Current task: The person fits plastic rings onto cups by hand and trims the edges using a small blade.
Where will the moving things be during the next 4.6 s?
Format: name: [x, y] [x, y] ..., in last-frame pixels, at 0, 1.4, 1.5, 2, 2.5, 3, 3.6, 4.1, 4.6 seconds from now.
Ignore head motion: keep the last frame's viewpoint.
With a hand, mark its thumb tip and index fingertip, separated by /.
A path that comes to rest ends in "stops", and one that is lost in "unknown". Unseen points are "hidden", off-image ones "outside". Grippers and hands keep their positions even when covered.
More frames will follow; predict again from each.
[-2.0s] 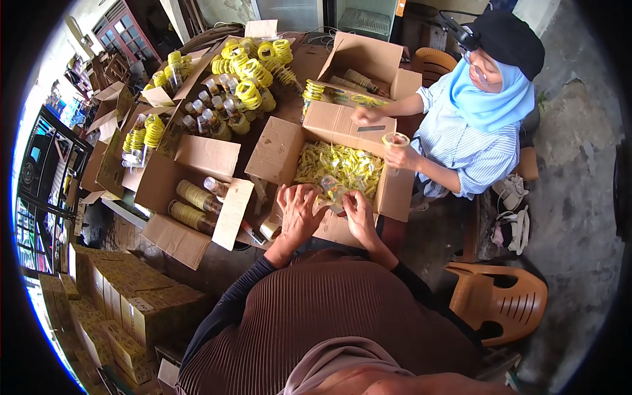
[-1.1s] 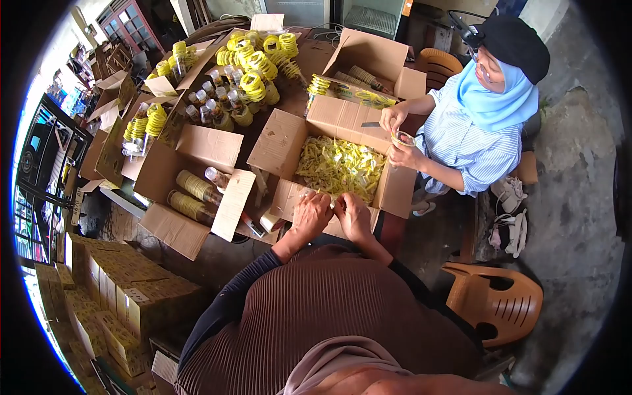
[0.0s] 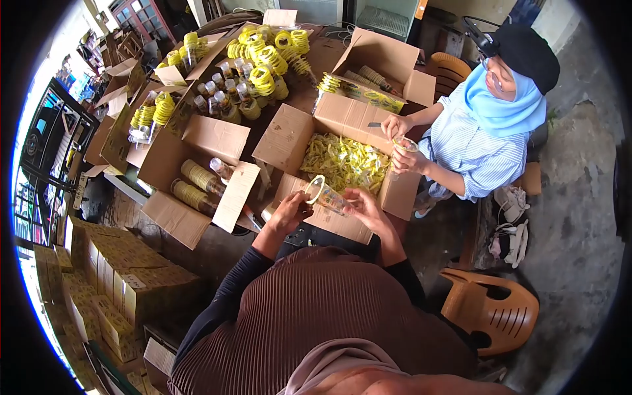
clear plastic cup with yellow rim: [328, 197] [321, 199] [322, 193] [311, 181] [219, 176] [213, 164] [220, 169] stops
left hand: [304, 190]/[307, 196] [301, 195]/[305, 197] [299, 192]/[304, 196] [289, 186]/[292, 190] [215, 188]/[219, 187] [207, 168]/[209, 166] [210, 162]/[207, 163] [227, 154]/[225, 140] [232, 150]/[226, 137]
right hand: [346, 204]/[346, 188] [362, 185]/[359, 178] [364, 188]/[361, 179] [358, 200]/[361, 200] [357, 199]/[362, 200] [360, 207]/[362, 201] [347, 220]/[350, 212] [339, 231]/[342, 224] [340, 224]/[343, 217]

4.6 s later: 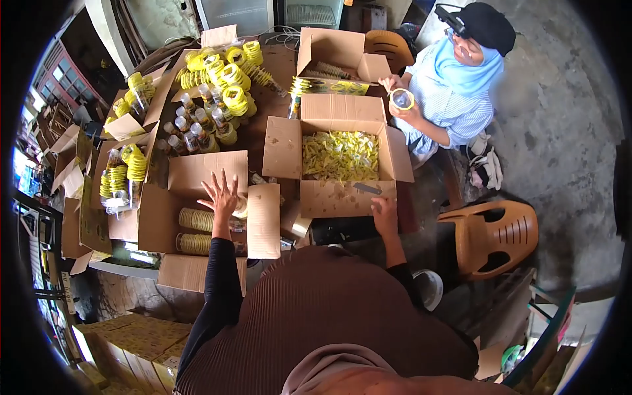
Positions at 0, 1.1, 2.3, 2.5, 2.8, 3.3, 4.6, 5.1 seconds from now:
stack of yellow-rimmed cups: [297, 93] [297, 93] [297, 93] [297, 93] [297, 93] [298, 90] [326, 141] [335, 161]
left hand: [236, 179]/[222, 168] [285, 189]/[280, 181] [269, 162]/[266, 155] [268, 137]/[265, 130] [291, 105]/[290, 98] [303, 91]/[288, 82] [336, 146]/[315, 131] [344, 167]/[325, 151]
right hand: [373, 205]/[374, 198] [383, 190]/[383, 177] stops

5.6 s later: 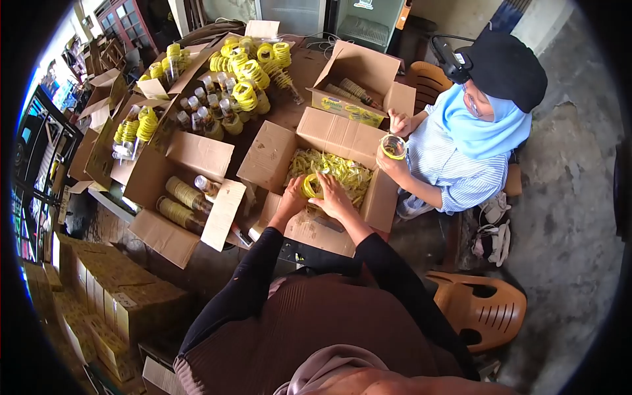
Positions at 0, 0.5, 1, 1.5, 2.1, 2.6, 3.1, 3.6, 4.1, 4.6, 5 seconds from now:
stack of yellow-rimmed cups: [312, 187] [308, 185] [290, 179] [298, 184] [306, 177] [293, 171] [286, 165] [303, 159] stops
clear plastic cup with yellow rim: hidden [323, 180] [317, 175] [303, 182] [312, 176] [309, 160] [329, 185] [328, 191] [325, 198] [313, 196] [322, 196]
left hand: [312, 194]/[307, 173] [311, 193]/[302, 170] [293, 188]/[278, 169] [304, 195]/[290, 169] [303, 189]/[297, 172] [295, 179]/[284, 165] [283, 170]/[257, 146] [332, 207]/[332, 176] [329, 208]/[326, 188] [322, 209]/[310, 182] [324, 200]/[321, 180]
right hand: [311, 196]/[318, 169] [315, 190]/[327, 165] [318, 182]/[333, 159] [300, 192]/[303, 166] [304, 187]/[313, 162] [303, 169]/[312, 143] [322, 195]/[335, 165] [332, 186]/[339, 172] [330, 190]/[333, 186] [357, 191]/[357, 189] [329, 193]/[339, 189]

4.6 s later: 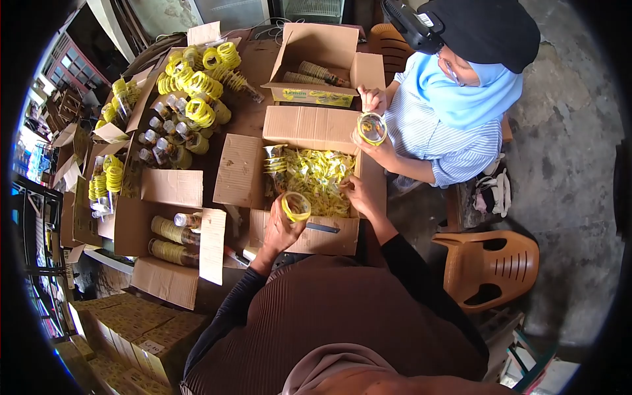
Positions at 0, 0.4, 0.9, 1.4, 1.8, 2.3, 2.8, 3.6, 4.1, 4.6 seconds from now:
clear plastic cup with yellow rim: [294, 207] [304, 205] [306, 203] [295, 200] [297, 199] [301, 201] [311, 205] [299, 200] [301, 202] [303, 204]
left hand: [308, 218]/[288, 193] [307, 209]/[298, 189] [311, 213]/[298, 193] [301, 209]/[284, 191] [302, 204]/[291, 186] [304, 210]/[293, 194] [310, 213]/[302, 201] [302, 208]/[291, 184] [306, 211]/[293, 196] [304, 208]/[294, 197]
right hand: [341, 185]/[342, 182] [311, 201]/[320, 192] [310, 191]/[318, 190] [332, 183]/[337, 185] [312, 183]/[318, 175] [301, 192]/[308, 188] [317, 184]/[317, 190] [301, 193]/[306, 185] [302, 188]/[308, 188] [312, 180]/[311, 186]

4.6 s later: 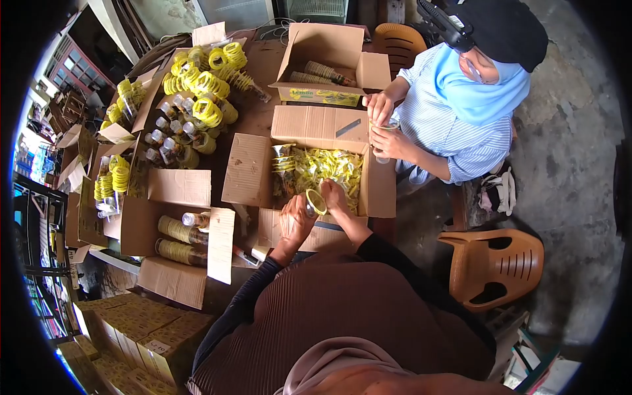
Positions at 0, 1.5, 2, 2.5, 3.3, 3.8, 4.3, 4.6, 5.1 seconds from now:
clear plastic cup with yellow rim: [314, 202] [297, 197] [300, 202] [301, 204] [300, 202] [301, 204] [300, 204] [305, 205] [309, 213]
left hand: [316, 207]/[306, 195] [315, 200]/[291, 184] [316, 204]/[290, 186] [316, 207]/[292, 189] [316, 206]/[293, 187] [315, 209]/[295, 189] [314, 212]/[294, 185] [317, 211]/[302, 191] [319, 224]/[311, 196]
right hand: [322, 178]/[322, 185] [331, 193]/[329, 187] [318, 200]/[319, 197] [318, 203]/[319, 199] [322, 198]/[322, 191] [319, 194]/[320, 192] [326, 201]/[325, 195] stops

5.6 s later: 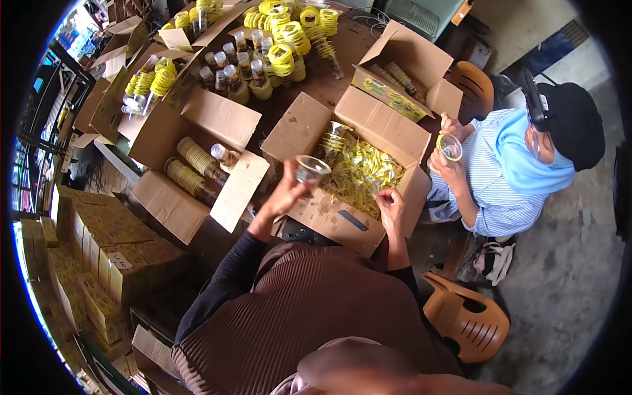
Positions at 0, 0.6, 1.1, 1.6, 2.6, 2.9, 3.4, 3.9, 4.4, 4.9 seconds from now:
stack of yellow-rimmed cups: [334, 143] [334, 143] [334, 143] [336, 138] [336, 171] [328, 169] stops
clear plastic cup with yellow rim: [310, 171] [223, 152] stops
clear plastic cup with yellow rim: hidden hidden hidden hidden [351, 179] [355, 196] [356, 202] [351, 194] [350, 208] [354, 212]
left hand: [310, 175]/[297, 150] [217, 155]/[211, 141] [257, 127]/[250, 113] [344, 128]/[343, 120] [349, 190]/[353, 148] [355, 214]/[348, 178] [355, 216]/[351, 192] [352, 208]/[346, 175] [347, 229]/[354, 199] [349, 219]/[348, 201]
right hand: [374, 193]/[378, 191] [370, 201]/[371, 197] [375, 202]/[376, 197] [372, 206]/[374, 203] [351, 178]/[358, 163] [359, 187]/[364, 181] [366, 182]/[372, 183] [372, 185]/[379, 181] [358, 202]/[364, 197] [361, 198]/[364, 201]

